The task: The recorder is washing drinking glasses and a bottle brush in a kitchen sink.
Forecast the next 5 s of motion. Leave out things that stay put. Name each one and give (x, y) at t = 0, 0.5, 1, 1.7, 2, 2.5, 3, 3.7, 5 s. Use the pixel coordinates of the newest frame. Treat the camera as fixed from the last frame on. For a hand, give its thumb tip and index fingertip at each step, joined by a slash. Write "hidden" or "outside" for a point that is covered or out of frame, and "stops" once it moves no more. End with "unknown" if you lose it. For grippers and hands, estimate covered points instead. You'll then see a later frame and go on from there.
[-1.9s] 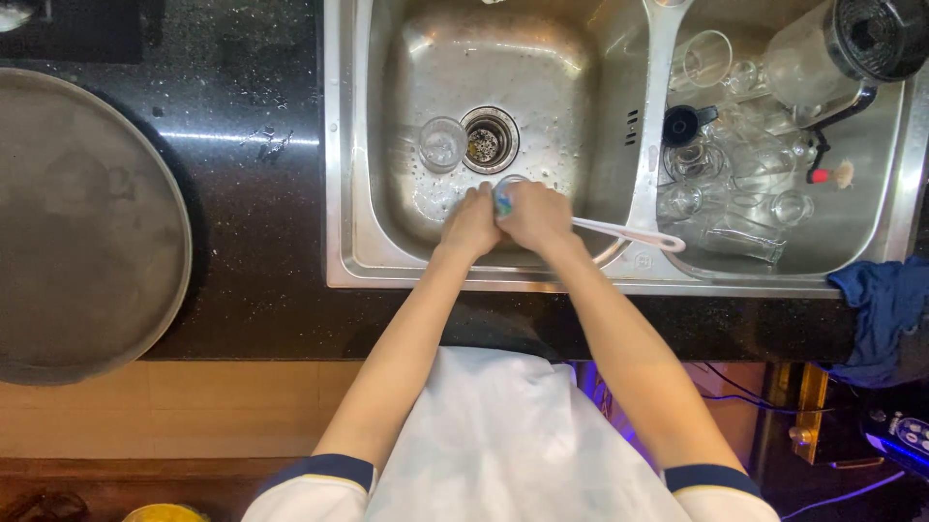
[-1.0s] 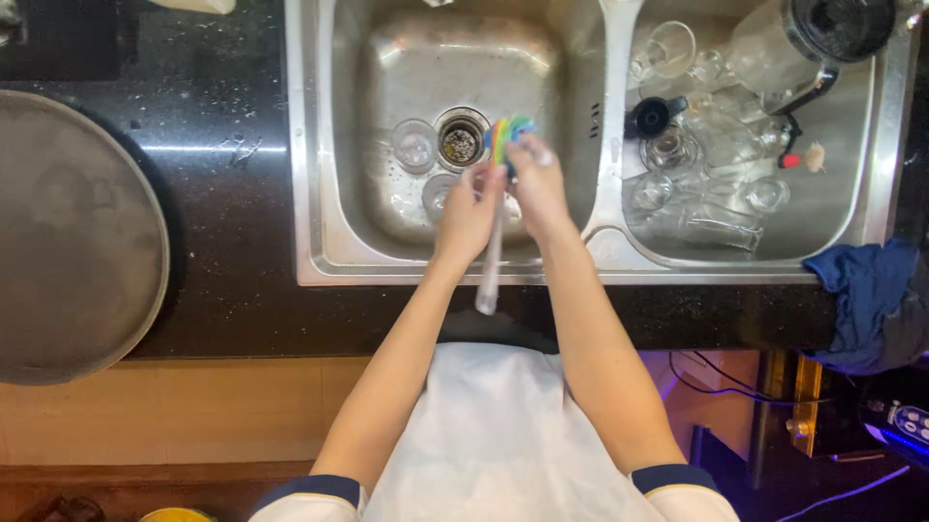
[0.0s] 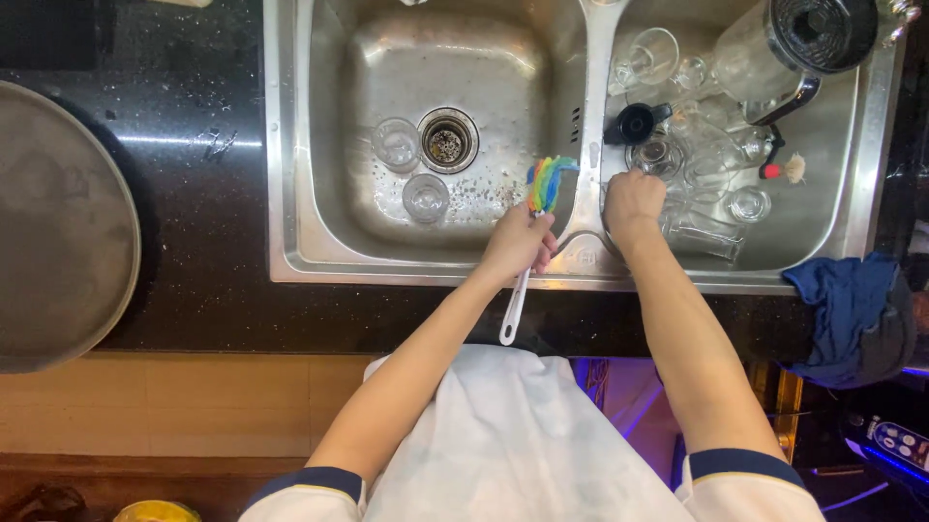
rainbow sponge brush with white handle: (528, 246) (523, 240) (447, 173) (365, 41) (358, 21) (353, 22) (375, 51) (421, 178) (447, 204)
tall clear drinking glass: (703, 235) (640, 182) (495, 140) (393, 57) (394, 41) (393, 44) (408, 70) (477, 161) (450, 165)
left hand: (551, 217)/(552, 216) (538, 213)/(539, 209) (486, 156)/(467, 130) (417, 83)/(358, 36) (420, 74)/(363, 22) (418, 81)/(359, 28) (437, 91)/(384, 54) (459, 159)/(428, 140) (428, 123)/(443, 133)
right hand: (624, 192)/(625, 190) (620, 199)/(632, 196) (465, 188)/(488, 153) (544, 1)/outside outside outside (457, 35)/(460, 39) (457, 143)/(465, 146) (467, 196)/(462, 142)

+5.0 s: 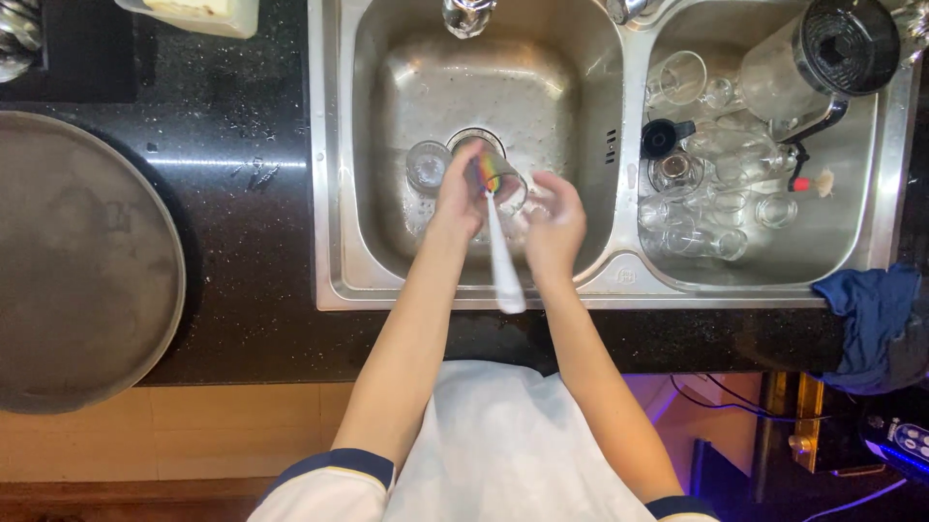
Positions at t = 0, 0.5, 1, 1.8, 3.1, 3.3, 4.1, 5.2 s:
rainbow sponge brush with white handle: (496, 225) (500, 205) (516, 253) (512, 253) (524, 269) (521, 270) (507, 214) (517, 197)
tall clear drinking glass: (498, 186) (479, 166) (482, 169) (499, 187) (515, 190) (494, 185) (469, 184) (447, 160)
left hand: (481, 146)/(493, 155) (477, 146)/(451, 140) (485, 144)/(451, 136) (466, 141)/(493, 143) (507, 147)/(504, 147) (477, 135)/(488, 144) (447, 143)/(444, 146) (419, 112)/(411, 123)
right hand: (525, 220)/(526, 169) (505, 209)/(496, 176) (491, 236)/(491, 186) (480, 235)/(491, 187) (494, 246)/(496, 203) (511, 234)/(503, 205) (495, 215)/(508, 198) (503, 214)/(499, 209)

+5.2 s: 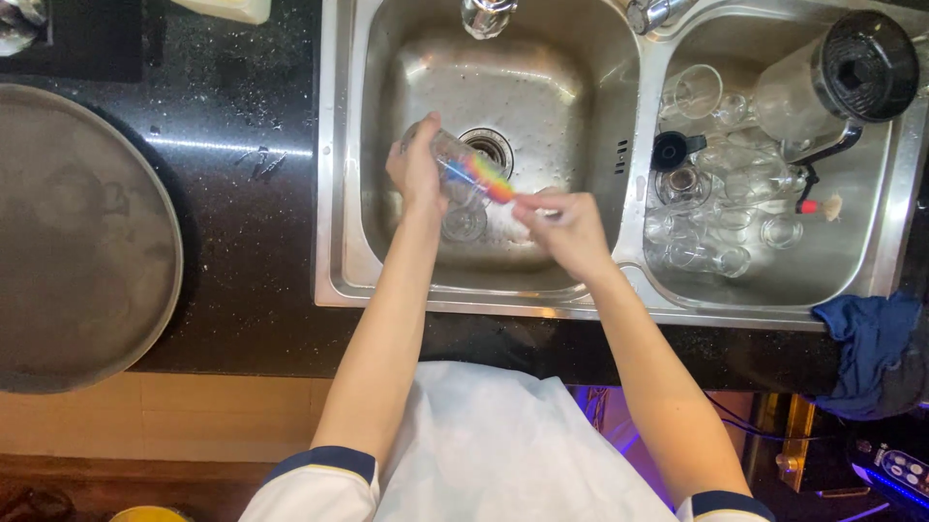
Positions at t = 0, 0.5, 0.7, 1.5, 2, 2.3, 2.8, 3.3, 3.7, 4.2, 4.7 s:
rainbow sponge brush with white handle: (525, 206) (521, 220) (502, 229) (581, 199) (530, 198) (543, 159) (552, 156) (553, 134) (537, 153) (556, 140) (559, 142)
tall clear drinking glass: (456, 164) (460, 172) (465, 178) (501, 211) (502, 165) (508, 169) (505, 179) (513, 176) (487, 172) (511, 178) (514, 182)
left hand: (431, 114)/(420, 125) (425, 120)/(424, 127) (430, 121)/(432, 127) (495, 229)/(504, 215) (500, 169)/(513, 173) (506, 177)/(516, 178) (477, 170)/(536, 197) (484, 167)/(539, 193) (453, 162)/(512, 174) (486, 172)/(535, 189) (525, 202)/(519, 170)
right hand: (511, 222)/(507, 217) (516, 218)/(514, 194) (497, 243)/(494, 224) (540, 217)/(532, 186) (541, 213)/(544, 142) (538, 162)/(544, 138) (541, 155)/(535, 146) (544, 128)/(534, 106) (526, 167)/(511, 151) (543, 153)/(530, 139) (538, 156)/(531, 139)

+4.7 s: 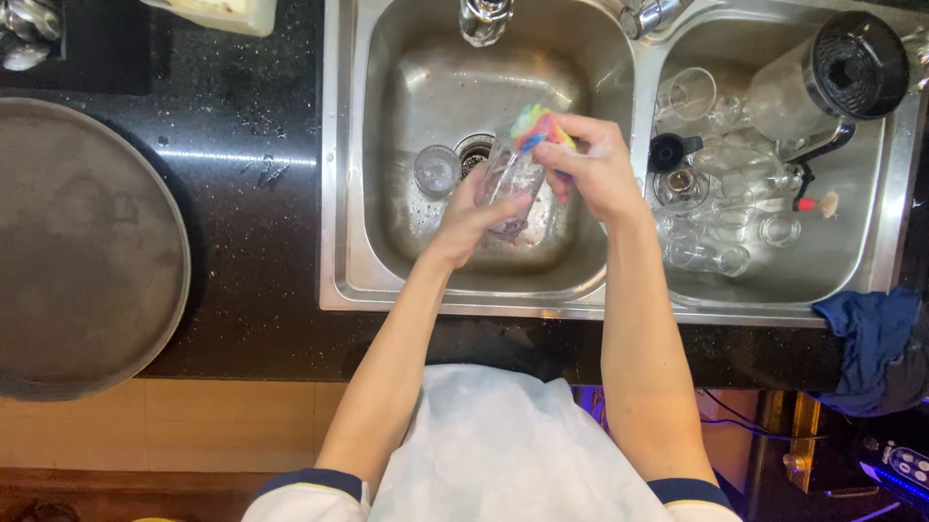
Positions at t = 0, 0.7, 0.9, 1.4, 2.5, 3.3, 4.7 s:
rainbow sponge brush with white handle: (555, 142) (533, 154) (538, 161) (547, 173) (495, 250) (508, 241) (550, 217)
tall clear drinking glass: (511, 183) (495, 180) (501, 181) (498, 180) (460, 146) (460, 137) (488, 137)
left hand: (522, 201)/(516, 171) (500, 173)/(515, 158) (489, 159)/(529, 173) (498, 147)/(526, 179) (455, 112)/(453, 126) (442, 120)/(477, 127) (503, 167)/(477, 105)
right hand: (534, 156)/(527, 140) (538, 132)/(515, 150) (538, 139)/(520, 120) (537, 123)/(515, 137) (498, 178)/(485, 186) (504, 175)/(490, 187) (550, 163)/(555, 127)

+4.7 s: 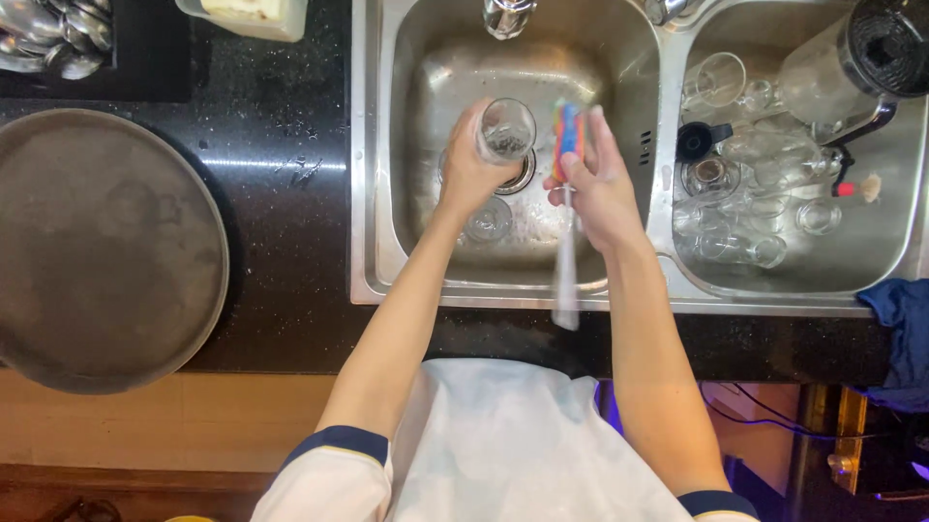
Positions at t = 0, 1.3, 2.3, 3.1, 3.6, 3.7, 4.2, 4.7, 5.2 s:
rainbow sponge brush with white handle: (566, 210) (592, 238) (574, 167) (662, 236) (682, 218) (682, 213) (693, 205) (535, 181) (461, 150)
tall clear drinking glass: (504, 133) (562, 173) (584, 102) stops
clear glass mug: (694, 218) (694, 218) (694, 218) (699, 217) (701, 216) (712, 206) (777, 192) (606, 157) (508, 149)
left hand: (518, 161)/(492, 100) (566, 211)/(557, 146) (571, 191)/(566, 184) (663, 249)/(659, 238) (687, 232)/(675, 236) (689, 227)/(675, 231) (698, 213)/(678, 221) (547, 152)/(552, 168) (498, 109)/(500, 121)
right hand: (565, 156)/(570, 120) (565, 188)/(570, 187) (594, 115)/(585, 123) (689, 202)/(671, 206) (686, 217)/(686, 214) (696, 209)/(692, 210) (759, 213)/(756, 200) (611, 177)/(599, 154) (531, 139)/(520, 143)

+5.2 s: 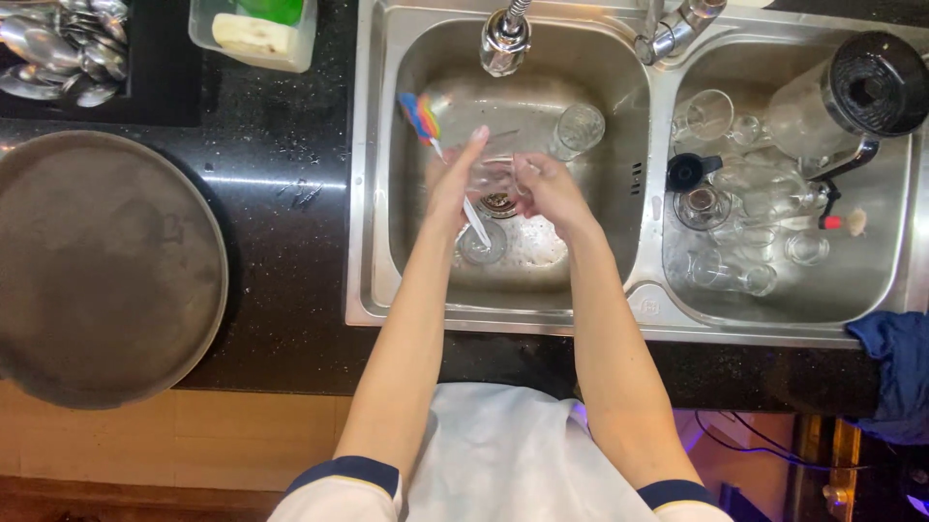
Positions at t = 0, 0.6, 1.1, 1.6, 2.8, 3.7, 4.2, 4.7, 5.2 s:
rainbow sponge brush with white handle: (449, 171) (448, 140) (475, 136) (469, 130) (481, 193) (522, 230) (538, 220) (524, 254) (527, 262)
clear glass mug: (493, 171) (498, 126) (486, 91) (483, 88) (526, 197) (536, 188) (502, 191) stops
left hand: (483, 133)/(487, 143) (476, 106)/(486, 117) (447, 88)/(472, 84) (444, 80)/(472, 72) (516, 168)/(509, 198) (525, 195)/(522, 229) (480, 157)/(499, 166) (498, 164)/(497, 164) (501, 179)/(501, 166)
right hand: (518, 161)/(508, 164) (628, 40)/outside (631, 55)/(644, 16) (634, 38)/(627, 12) (530, 187)/(531, 182) (511, 211)/(555, 163) (528, 214)/(537, 166) (499, 226)/(491, 194) (517, 220)/(496, 188)

